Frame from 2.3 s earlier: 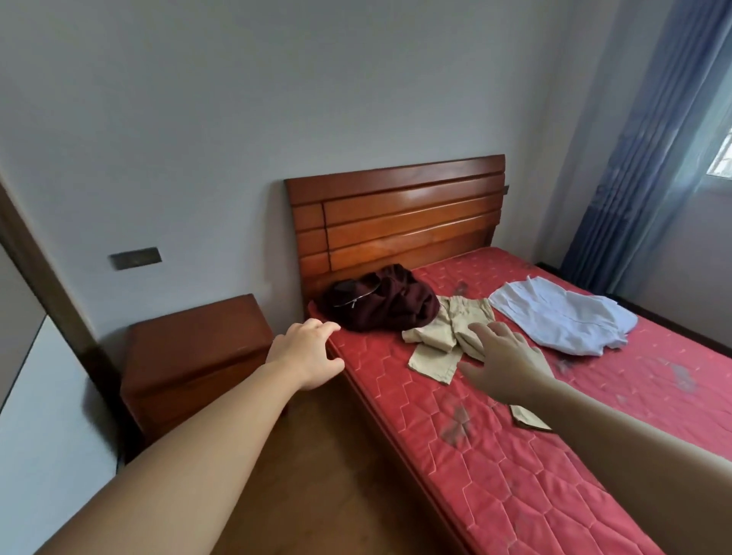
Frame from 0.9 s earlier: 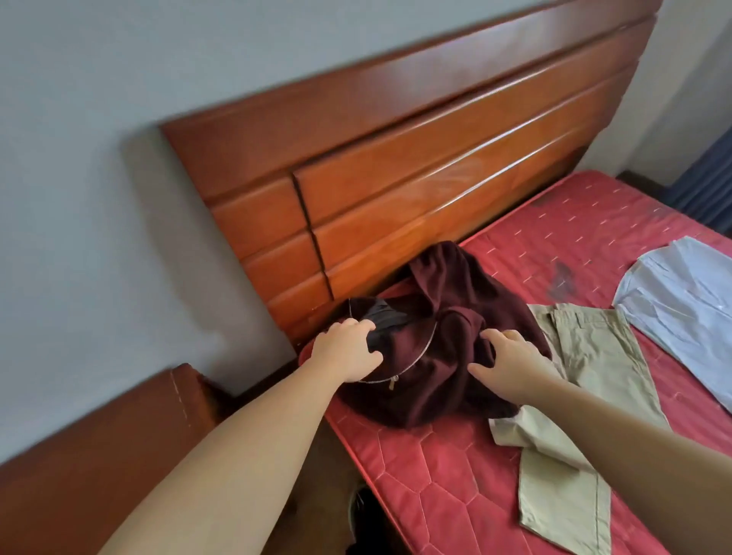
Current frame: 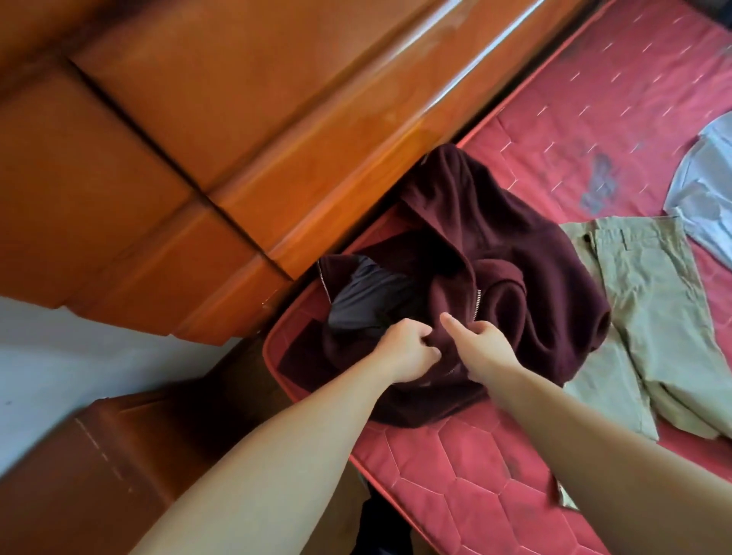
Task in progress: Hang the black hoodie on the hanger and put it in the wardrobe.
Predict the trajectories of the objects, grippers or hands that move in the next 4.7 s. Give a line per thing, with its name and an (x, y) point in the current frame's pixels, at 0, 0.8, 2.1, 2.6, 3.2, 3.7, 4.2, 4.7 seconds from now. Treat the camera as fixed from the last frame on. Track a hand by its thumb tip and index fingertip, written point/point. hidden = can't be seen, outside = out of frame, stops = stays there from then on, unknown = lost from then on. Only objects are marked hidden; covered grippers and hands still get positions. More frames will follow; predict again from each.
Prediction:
maroon jacket with black lining: (463, 286) outside hidden hidden hidden hidden hidden hidden
left hand: (433, 354)/(427, 359) outside unknown

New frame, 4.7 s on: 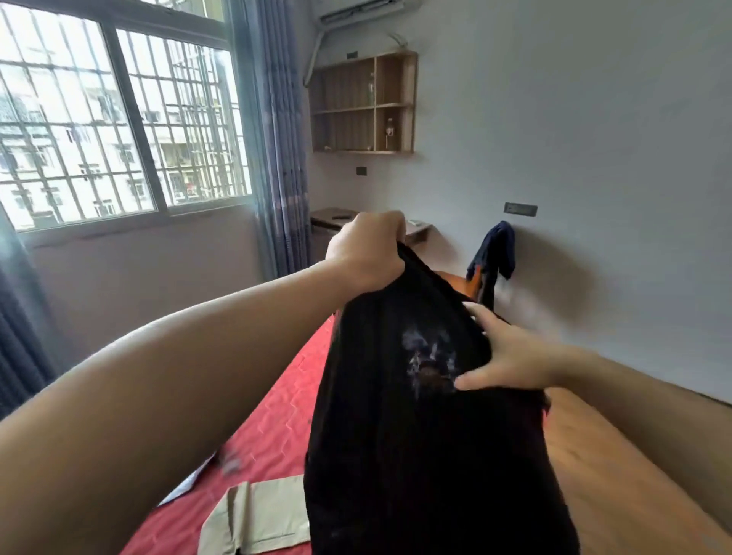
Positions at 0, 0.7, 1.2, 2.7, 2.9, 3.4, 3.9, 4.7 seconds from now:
maroon jacket with black lining: (429, 429) (449, 378) (558, 376) outside outside outside hidden hidden
left hand: (385, 255)/(401, 239) (428, 349)/(403, 288) (521, 210)/(539, 186) outside outside outside unknown
right hand: (456, 380)/(449, 315) (484, 239)/(471, 225) (607, 284)/(614, 280) outside outside outside unknown

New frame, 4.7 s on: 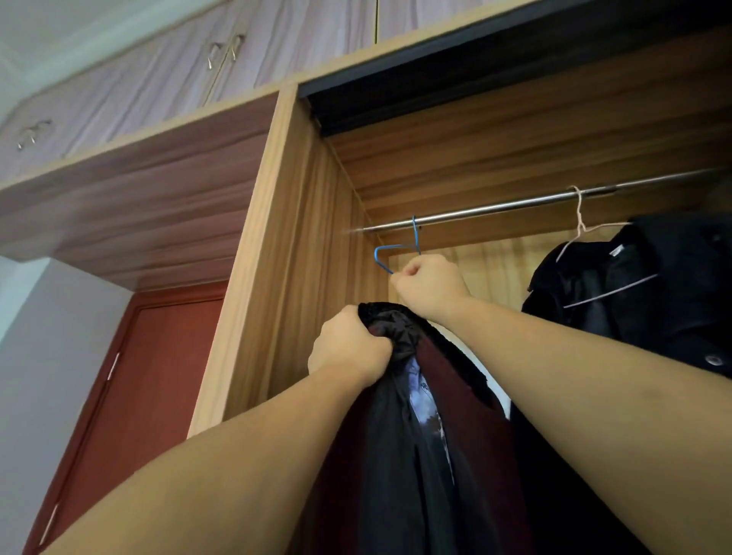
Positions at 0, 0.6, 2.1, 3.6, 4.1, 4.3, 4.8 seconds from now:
maroon jacket with black lining: (417, 446) (423, 414) (426, 405) outside hidden hidden hidden
blue wire hanger: (403, 252) (395, 262) (436, 266) outside hidden hidden hidden
left hand: (385, 334)/(378, 322) (403, 347)/(396, 342) (404, 373)/(400, 360) (393, 508)/(388, 455) unknown
right hand: (397, 276)/(405, 289) (364, 256)/(368, 269) (453, 257)/(451, 270) outside unknown

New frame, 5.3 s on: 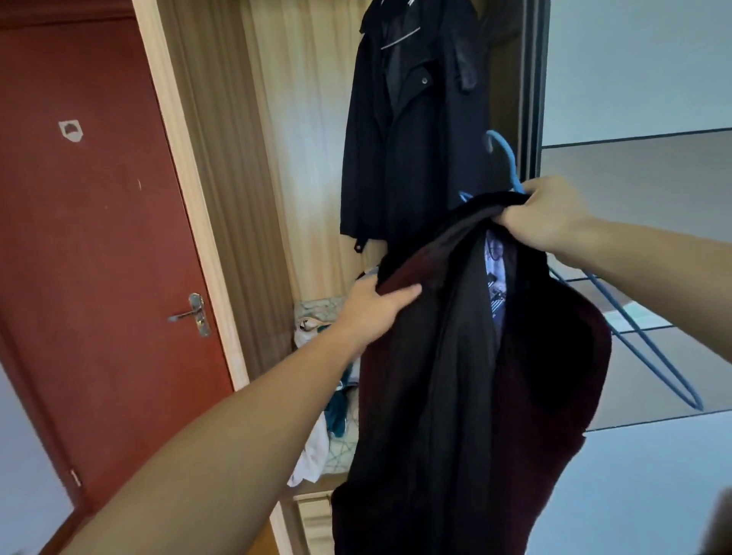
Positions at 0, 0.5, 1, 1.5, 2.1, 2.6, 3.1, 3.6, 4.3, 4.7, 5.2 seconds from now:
maroon jacket with black lining: (469, 389) (433, 435) (422, 447) (414, 441) (423, 437) (416, 452) (355, 410) (325, 445) (388, 402) (396, 406) (380, 420)
blue wire hanger: (572, 280) (550, 355) (601, 383) (490, 390) (503, 337) (502, 334) (434, 266) (316, 305) (360, 251) (383, 261) (380, 279)
left hand: (421, 288)/(414, 281) (411, 270)/(400, 268) (404, 287)/(392, 291) (425, 254)/(416, 257) (431, 271)/(417, 246) (441, 308)/(461, 293) (367, 235)/(390, 215) (250, 278)/(280, 252) (294, 257)/(298, 215) (314, 259)/(317, 216) (293, 281)/(301, 263)
right hand: (492, 212)/(498, 220) (528, 273)/(511, 286) (579, 337)/(569, 342) (454, 322)/(442, 332) (480, 273)/(475, 278) (485, 303)/(504, 284) (440, 383)/(452, 357) (451, 294)/(442, 298) (424, 249)/(443, 241) (359, 235)/(394, 244) (341, 245)/(376, 257)

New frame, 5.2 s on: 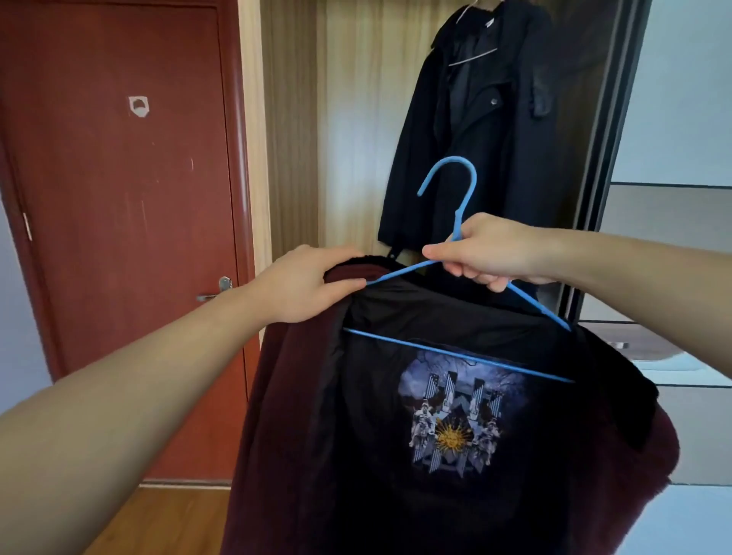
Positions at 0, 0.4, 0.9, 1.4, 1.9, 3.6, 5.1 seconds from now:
maroon jacket with black lining: (440, 435) (474, 426) (507, 421) (511, 423) (508, 391) (410, 114) (375, 96)
blue wire hanger: (455, 292) (477, 278) (500, 274) (491, 244) (478, 218) outside outside
left hand: (365, 280)/(371, 263) (357, 269)/(368, 262) (410, 245)/(418, 233) (536, 250)/(540, 267) (537, 252)/(524, 242) (411, 29)/(423, 47) (371, 46)/(355, 41)
right hand: (421, 251)/(459, 269) (448, 232)/(486, 248) (465, 224)/(456, 235) (463, 178)/(464, 198) (543, 212)/(580, 241) outside outside/(375, 4)

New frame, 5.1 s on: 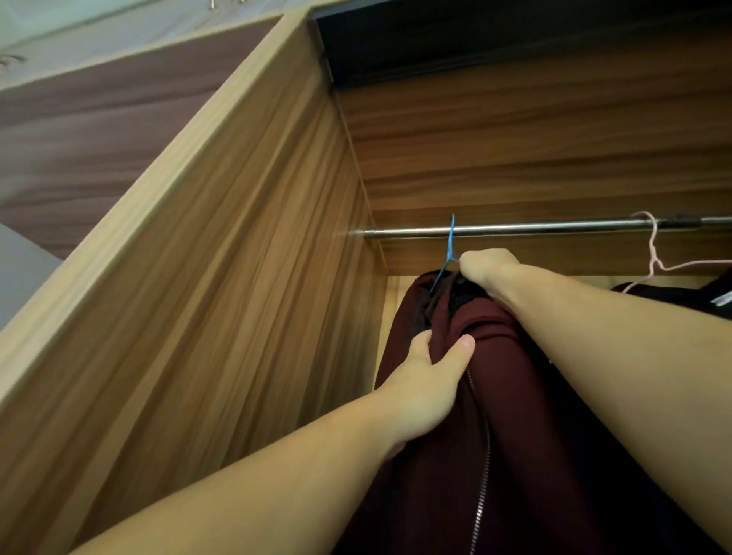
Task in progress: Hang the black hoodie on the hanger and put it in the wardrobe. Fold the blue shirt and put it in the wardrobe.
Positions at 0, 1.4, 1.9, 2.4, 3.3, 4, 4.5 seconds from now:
maroon jacket with black lining: (480, 429) outside outside hidden hidden hidden hidden
left hand: (467, 329)/(430, 322) outside/(450, 459) unknown
right hand: (468, 261)/(466, 275) (698, 533)/(662, 416) unknown

